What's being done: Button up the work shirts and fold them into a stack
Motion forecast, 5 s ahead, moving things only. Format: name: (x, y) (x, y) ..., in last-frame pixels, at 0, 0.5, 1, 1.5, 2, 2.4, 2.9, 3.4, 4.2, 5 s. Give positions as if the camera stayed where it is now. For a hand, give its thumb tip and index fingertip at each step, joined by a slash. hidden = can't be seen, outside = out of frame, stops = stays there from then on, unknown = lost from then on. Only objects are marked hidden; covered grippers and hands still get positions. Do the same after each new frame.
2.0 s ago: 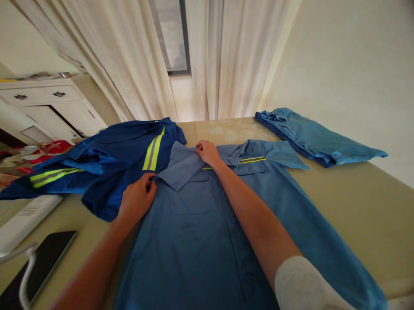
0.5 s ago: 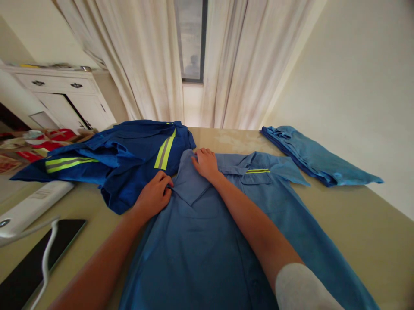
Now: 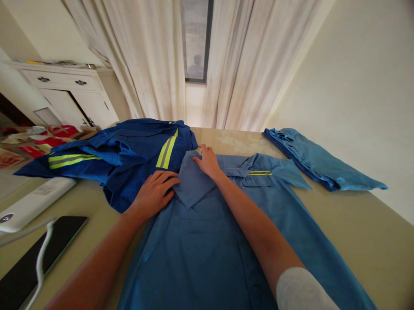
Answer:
light blue work shirt: (226, 234) (226, 233) (228, 238) (227, 225) (234, 222) (235, 226) (235, 226) (239, 226) (233, 226) (239, 226)
left hand: (173, 189)/(179, 186) (172, 190)/(182, 186) (183, 203)/(190, 190) (199, 190)/(199, 183) (256, 164)/(258, 160) (259, 168)/(262, 162) (264, 170)/(267, 168) (259, 178)/(262, 169) (258, 164)/(257, 164) (256, 154)/(259, 152)
right hand: (196, 157)/(198, 147) (192, 158)/(191, 151) (209, 137)/(209, 130) (294, 175)/(301, 176) (298, 181)/(297, 179) (294, 176)/(303, 173) (298, 171)/(302, 168) (272, 186)/(263, 185) (306, 178)/(307, 166) (296, 181)/(289, 168)

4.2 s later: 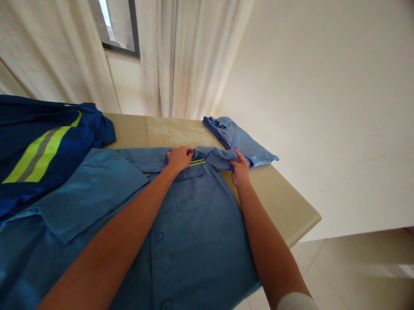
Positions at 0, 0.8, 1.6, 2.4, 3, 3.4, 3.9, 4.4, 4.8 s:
left hand: (192, 153)/(192, 153) (187, 142)/(191, 140) (191, 144)/(190, 145) (189, 147)/(188, 150) (187, 147)/(189, 148) (187, 149)/(187, 146) (187, 150)/(189, 147) (186, 147)/(191, 146) (188, 149)/(192, 150)
right hand: (231, 161)/(232, 150) (219, 166)/(212, 154) (199, 178)/(195, 179) (202, 180)/(211, 187) (215, 165)/(213, 164) (216, 165)/(215, 165) (196, 183)/(198, 175) (194, 182)/(193, 184) (218, 169)/(214, 169)

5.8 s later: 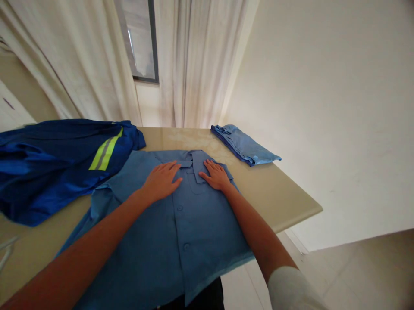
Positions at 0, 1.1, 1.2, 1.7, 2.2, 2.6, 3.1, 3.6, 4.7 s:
light blue work shirt: (176, 215) (173, 224) (170, 232) (173, 255) (179, 238) (180, 236) (181, 237) (176, 278) (175, 233)
right hand: (200, 172)/(204, 161) (263, 229)/(263, 221) (266, 238)/(268, 231) (272, 261)/(272, 244) (270, 259)/(270, 247) (272, 257)/(271, 251) (272, 264)/(267, 254) (328, 284)/(312, 260) (260, 224)/(259, 211)

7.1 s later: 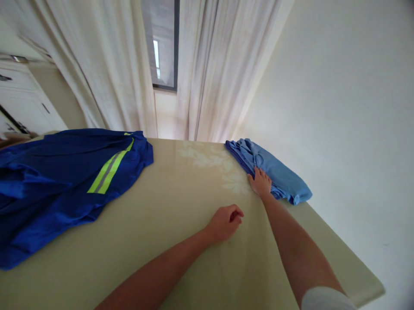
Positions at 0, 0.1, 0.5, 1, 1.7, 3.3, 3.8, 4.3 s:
dark blue short-sleeved shirt with reflective stripes: (94, 164) (94, 164) (94, 164) (94, 164) (94, 164) hidden hidden (287, 197)
dark blue work garment with reflective stripes: (19, 202) (19, 202) (19, 202) (19, 202) (19, 202) (19, 202) (52, 189) outside
left hand: (238, 218)/(243, 216) (238, 222)/(243, 220) (205, 218)/(208, 207) (208, 220)/(210, 208) (154, 185)/(155, 175) (73, 155)/(129, 121) (137, 176)/(137, 163) unknown
right hand: (249, 175)/(254, 168) (248, 178)/(250, 172) (256, 172)/(261, 166) (226, 144)/(226, 141) (210, 207)/(208, 197) unknown

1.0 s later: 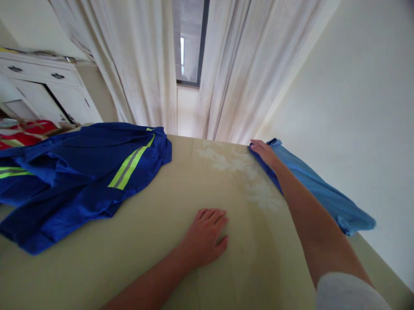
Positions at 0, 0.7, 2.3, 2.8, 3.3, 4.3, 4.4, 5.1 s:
dark blue short-sleeved shirt with reflective stripes: (116, 157) (116, 157) hidden hidden (371, 252) (176, 260) (174, 264) (180, 244)
dark blue work garment with reflective stripes: (36, 185) (36, 185) (36, 185) (80, 180) (35, 188) stops
left hand: (226, 238)/(229, 224) (170, 188)/(172, 177) unknown
right hand: (252, 148)/(252, 145) (229, 222)/(227, 209) unknown

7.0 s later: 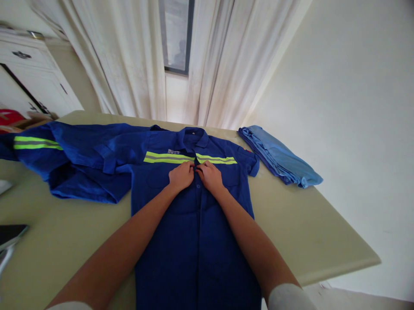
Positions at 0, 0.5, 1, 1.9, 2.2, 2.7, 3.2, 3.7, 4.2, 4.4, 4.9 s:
dark blue short-sleeved shirt with reflective stripes: (197, 214) (198, 215) (198, 214) (196, 222) (197, 223) (197, 223) (198, 228) (198, 228) (199, 230) (199, 229) (199, 225)
left hand: (192, 168)/(194, 168) (195, 163)/(195, 167) (196, 163)/(197, 165) (203, 173)/(201, 175) (201, 177)/(198, 183) (197, 172)/(199, 176) (204, 187)/(204, 188) (204, 199)/(203, 204) (204, 198)/(204, 204) (205, 197)/(205, 201) (201, 200)/(206, 198)
right hand: (197, 170)/(196, 169) (196, 169)/(197, 170) (198, 167)/(197, 168) (200, 185)/(199, 185) (198, 186)/(198, 186) (210, 186)/(204, 183) (199, 212)/(205, 211) (200, 218)/(202, 215) (204, 208)/(205, 212) (202, 206)/(205, 209) (205, 211)/(207, 209)

